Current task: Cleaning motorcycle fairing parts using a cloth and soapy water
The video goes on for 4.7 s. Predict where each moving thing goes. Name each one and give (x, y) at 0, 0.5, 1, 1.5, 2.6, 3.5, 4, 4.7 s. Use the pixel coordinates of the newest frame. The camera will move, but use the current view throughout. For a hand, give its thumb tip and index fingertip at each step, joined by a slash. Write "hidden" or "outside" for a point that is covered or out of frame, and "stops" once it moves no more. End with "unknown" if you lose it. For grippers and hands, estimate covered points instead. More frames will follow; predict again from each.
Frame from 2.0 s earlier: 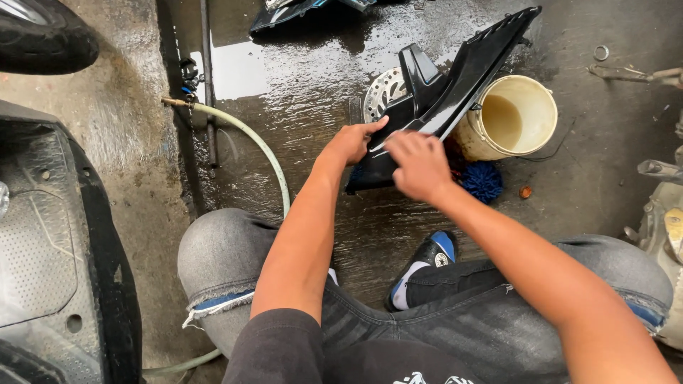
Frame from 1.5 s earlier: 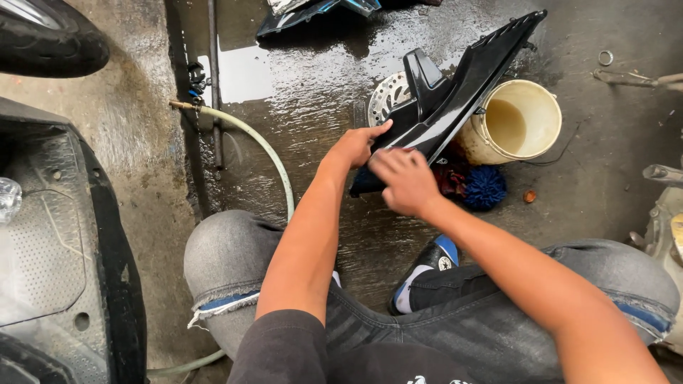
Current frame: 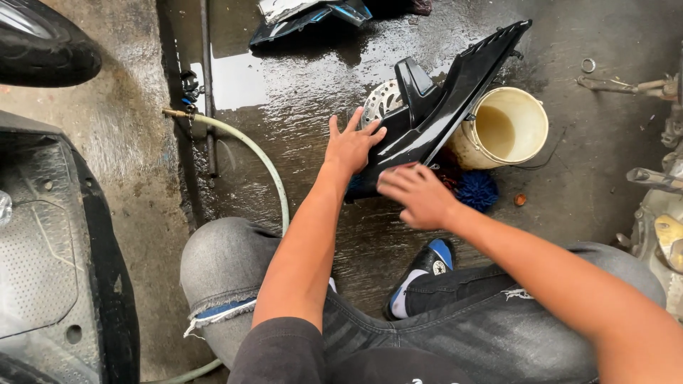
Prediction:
small red scrubbing pad: (398, 170) (404, 162) (404, 161) (431, 135) (417, 131) (409, 124) (399, 152) (419, 143)
left hand: (360, 146)/(382, 131) (357, 146)/(382, 131) (357, 146)/(381, 131) (364, 152)/(383, 133) (373, 157)/(376, 134) stops
right hand: (406, 208)/(377, 184) (409, 205)/(383, 177) (409, 202)/(383, 175) (419, 173)/(409, 141) (400, 161)/(397, 130) (394, 154)/(390, 122) (397, 181)/(380, 161) (410, 172)/(402, 145)

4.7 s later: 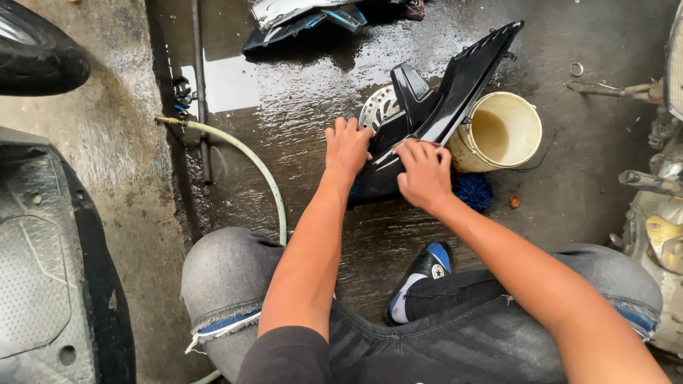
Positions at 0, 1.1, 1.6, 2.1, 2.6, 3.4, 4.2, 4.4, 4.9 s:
glossy black motorcycle fairing: (434, 116) (433, 115) (434, 113) (436, 108) (435, 109) (436, 108) (407, 98) (409, 98) (414, 99)
small red scrubbing pad: (415, 145) (396, 183) (391, 171) (400, 160) (400, 157) (440, 150) (406, 144) (390, 166) (389, 170)
left hand: (369, 159)/(369, 138) (362, 156)/(382, 128) (364, 163)/(380, 131) (362, 173)/(380, 127) (362, 171)/(382, 124) (380, 149)/(379, 142) (371, 155)/(363, 141) (370, 156)/(365, 143) (371, 155)/(368, 152)
right hand: (406, 174)/(398, 147) (407, 221)/(378, 201) (398, 204)/(372, 182) (405, 194)/(381, 166) (398, 188)/(379, 162) (416, 161)/(436, 138) (401, 167)/(388, 144) (393, 200)/(373, 183) (388, 205)/(369, 175)

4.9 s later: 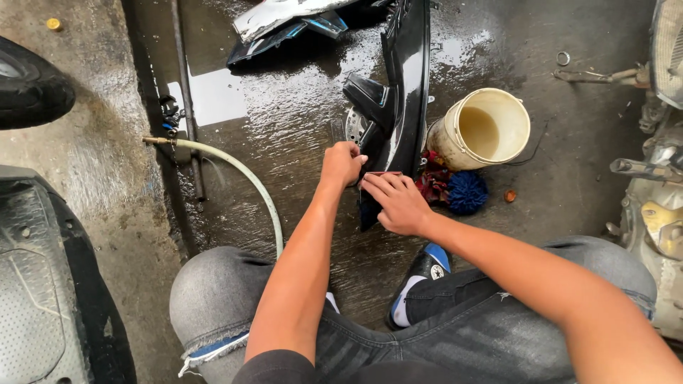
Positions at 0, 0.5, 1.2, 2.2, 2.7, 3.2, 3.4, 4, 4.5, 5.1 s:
glossy black motorcycle fairing: (402, 101) (404, 101) (405, 104) (405, 101) (403, 101) (404, 104) (404, 104) (394, 105) (388, 97) (389, 94)
small red scrubbing pad: (382, 175) (373, 154) (399, 153) (390, 167) (399, 165) (407, 162) (378, 197) (476, 94) (459, 136) (407, 109)
left hand: (364, 160)/(361, 158) (362, 165)/(364, 156) (364, 160)/(366, 156) (365, 156)/(358, 155) (364, 156)/(358, 155) (364, 156)/(358, 155) (364, 157)/(358, 155) (356, 157)/(349, 151) (356, 146)/(348, 137) (353, 147)/(343, 135)
right hand: (384, 210)/(362, 181) (373, 190)/(368, 152) (403, 184)/(385, 163) (398, 200)/(375, 170) (401, 201)/(384, 165) (407, 196)/(396, 161) (390, 234)/(361, 211) (465, 113)/(464, 98) (450, 128)/(456, 126) (395, 116)/(381, 113)

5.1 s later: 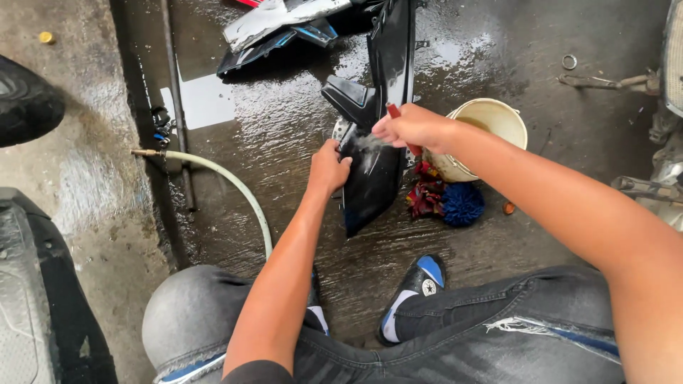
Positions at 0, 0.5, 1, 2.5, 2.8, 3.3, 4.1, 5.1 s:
glossy black motorcycle fairing: (386, 107) (382, 109) (385, 107) (376, 103) (378, 108) (393, 113) (403, 117) (395, 114)
small red scrubbing pad: (402, 127) (482, 145) (466, 108) (404, 88) (471, 143) (463, 131) (431, 170) (391, 170)
left hand: (350, 161)/(340, 148) (349, 167)/(333, 151) (353, 162)/(343, 136) (365, 197)/(362, 129) (366, 201)/(364, 137) (381, 200)/(378, 139) (367, 181)/(373, 138) (364, 188)/(369, 142)
right hand: (390, 134)/(376, 130) (470, 147)/(476, 145) (457, 112)/(440, 116) (393, 97)/(385, 99) (462, 150)/(463, 149) (455, 139)/(432, 143) (439, 179)/(435, 173) (402, 201)/(375, 181)

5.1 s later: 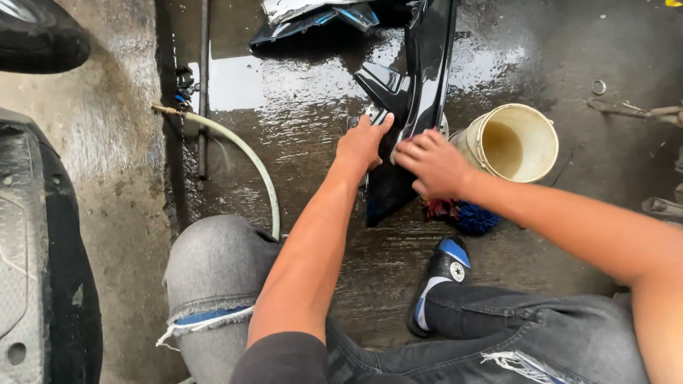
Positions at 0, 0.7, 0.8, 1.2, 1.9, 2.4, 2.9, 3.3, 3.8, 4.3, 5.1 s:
small red scrubbing pad: (410, 144) (388, 186) (392, 181) (393, 181) (407, 134) (404, 132) (411, 148) (398, 188) (406, 173) (387, 153) (385, 113)
left hand: (379, 163)/(390, 118) (372, 143)/(386, 110) (372, 142)/(388, 111) (371, 138)/(390, 113) (370, 140)/(387, 114) (370, 140)/(387, 114) (371, 140)/(388, 112) (369, 140)/(387, 112) (369, 142)/(384, 112) (372, 144)/(374, 100) (364, 147)/(350, 119)
right hand: (416, 176)/(393, 153) (405, 226)/(373, 204) (408, 214)/(376, 197) (411, 217)/(377, 198) (414, 161)/(393, 142) (413, 158)/(391, 138) (419, 181)/(391, 161) (421, 224)/(387, 209) (424, 206)/(393, 194) (400, 182)/(374, 167) (387, 143)/(368, 109)

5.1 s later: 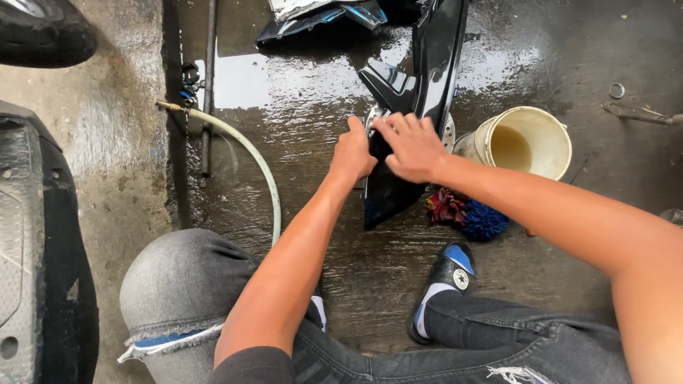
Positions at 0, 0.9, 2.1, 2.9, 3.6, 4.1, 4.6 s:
small red scrubbing pad: (393, 125) (383, 180) (410, 137) (411, 141) (434, 114) (423, 125) (412, 134)
left hand: (369, 159)/(356, 130) (376, 158)/(369, 124) (364, 149)/(385, 120) stops
right hand: (393, 156)/(374, 120) (400, 217)/(371, 202) (418, 166)/(397, 145) (429, 168)/(396, 155) (447, 137)/(422, 119) (433, 155)/(408, 136) (419, 168)/(394, 150)

